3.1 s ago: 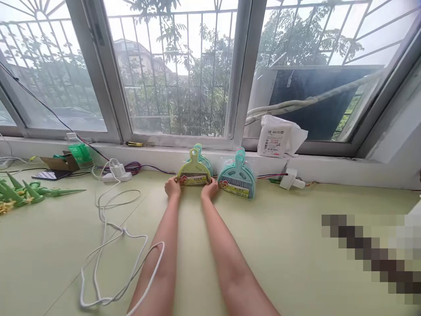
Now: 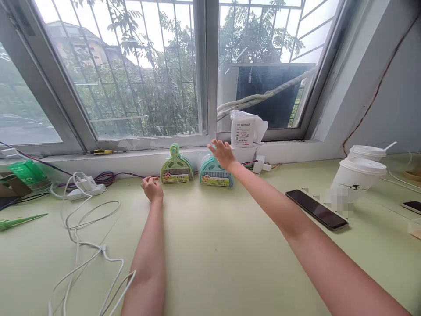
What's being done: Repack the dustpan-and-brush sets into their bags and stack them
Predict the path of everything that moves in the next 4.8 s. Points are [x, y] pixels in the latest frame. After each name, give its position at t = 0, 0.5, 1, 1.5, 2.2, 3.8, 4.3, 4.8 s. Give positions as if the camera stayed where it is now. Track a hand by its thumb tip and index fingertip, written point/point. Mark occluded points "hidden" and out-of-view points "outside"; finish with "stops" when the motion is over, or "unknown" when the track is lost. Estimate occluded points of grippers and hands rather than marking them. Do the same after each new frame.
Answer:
black smartphone: [316, 209] [316, 209] [316, 209] [316, 209] [319, 208] [273, 214] [275, 212] [277, 210]
white charging cable: [86, 246] [86, 246] [74, 283] [62, 299] [138, 259] [153, 257] stops
left hand: [156, 183]/[160, 179] [160, 190]/[163, 185] [116, 259]/[120, 250] [76, 308]/[89, 301] [223, 231]/[226, 232] [260, 241]/[254, 245] [259, 241]/[256, 246] [259, 240]/[259, 251]
right hand: [219, 155]/[212, 150] [221, 243]/[215, 245] [221, 241]/[216, 247] [237, 245]/[231, 251] [330, 222]/[351, 211] [266, 207]/[267, 216] unknown

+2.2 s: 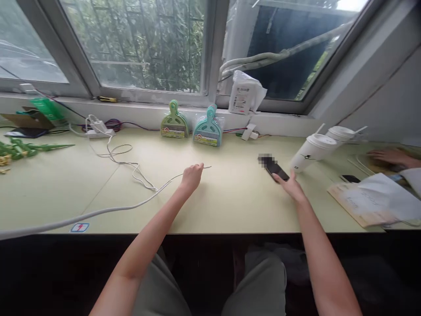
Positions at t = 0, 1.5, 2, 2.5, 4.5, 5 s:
black smartphone: [274, 169] [233, 163] [234, 162] [235, 160] [195, 139] [148, 156]
white charging cable: [141, 178] [153, 176] [151, 176] [151, 177] [129, 183] [129, 183]
left hand: [198, 169]/[201, 171] [221, 177]/[217, 180] [220, 177]/[218, 180] [220, 176]/[218, 182] [192, 169]/[183, 162] [158, 193]/[163, 188]
right hand: [275, 175]/[294, 172] [230, 157]/[230, 164] unknown

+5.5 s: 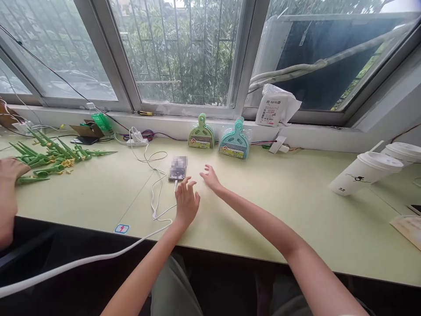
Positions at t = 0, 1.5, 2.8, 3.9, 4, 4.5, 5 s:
teal dustpan: [234, 142] [234, 142] [244, 156] [242, 172] [245, 173] [252, 168] [240, 173]
teal hand brush: [234, 144] [234, 144] [243, 158] [239, 171] [243, 172] [249, 167] [237, 174]
clear plastic bag: [234, 141] [234, 141] [250, 155] [251, 180] [234, 174] [243, 180] [261, 186]
yellow paper label: [232, 152] [232, 152] [242, 168] [249, 179] [253, 179] [259, 174] [284, 171]
left hand: [196, 192]/[199, 183] [196, 136]/[186, 130] [235, 156]/[229, 154] [221, 166]/[221, 166] [211, 165]/[212, 164] [222, 164]/[217, 157] [228, 167]/[229, 169]

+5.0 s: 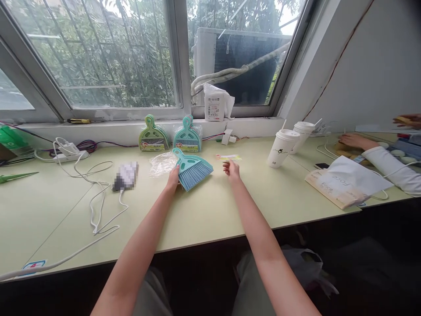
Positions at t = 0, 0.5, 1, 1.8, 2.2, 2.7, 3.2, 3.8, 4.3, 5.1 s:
teal dustpan: [193, 169] [204, 176] [204, 176] [192, 177] [192, 177] [192, 177] [213, 179] stops
teal hand brush: [192, 170] [200, 178] [200, 178] [227, 179] [227, 179] [230, 183] [212, 182] stops
yellow paper label: [228, 158] [245, 166] stops
left hand: [179, 164]/[183, 167] [193, 167]/[197, 169] [193, 166]/[198, 172] [176, 173]/[178, 172] [171, 168]/[172, 169] [176, 174]/[175, 175] [197, 181]/[196, 187] [190, 178]/[196, 174] [190, 179]/[197, 178] [188, 179]/[194, 181]
right hand: [228, 161]/[222, 164] [206, 167]/[204, 165] [207, 166]/[205, 168] [226, 166]/[227, 168] [226, 167]/[227, 168] [221, 176]/[226, 172] [208, 176]/[209, 174] [203, 179]/[204, 177] stops

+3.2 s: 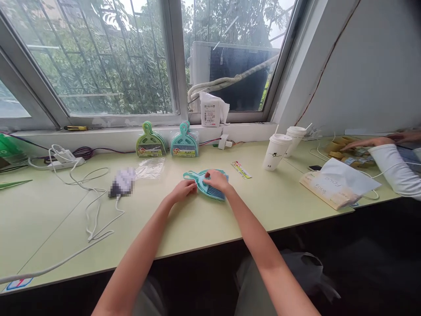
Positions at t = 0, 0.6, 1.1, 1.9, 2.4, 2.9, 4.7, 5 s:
teal dustpan: [210, 183] [210, 183] [210, 184] [210, 183] [209, 183] [193, 176] [191, 173] [192, 172]
teal hand brush: [209, 186] [209, 186] [208, 186] [208, 186] [205, 186] [192, 178] [189, 174] [190, 172]
yellow paper label: [241, 170] [241, 170] [241, 170] [241, 170] [241, 170] [242, 173] [192, 178] [193, 181]
left hand: [195, 185]/[194, 192] [187, 182]/[193, 179] [187, 183]/[195, 182] [186, 184]/[192, 185] [188, 175]/[184, 173] [184, 177]/[185, 177] [184, 171]/[187, 171] [188, 174]/[187, 172]
right hand: [205, 180]/[207, 178] [200, 183]/[201, 181] [199, 182]/[201, 181] [200, 182]/[201, 182] [201, 175]/[205, 177] [226, 167]/[227, 164] [197, 172]/[194, 166] [195, 176]/[200, 165]

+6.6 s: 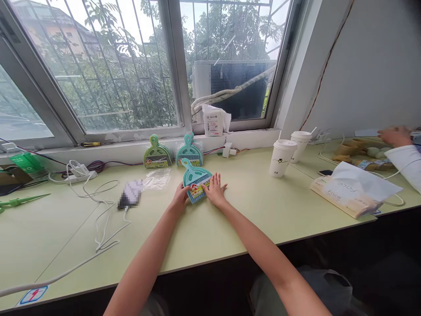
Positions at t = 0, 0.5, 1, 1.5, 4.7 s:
right hand: [204, 182]/[212, 174] [200, 182]/[201, 181] stops

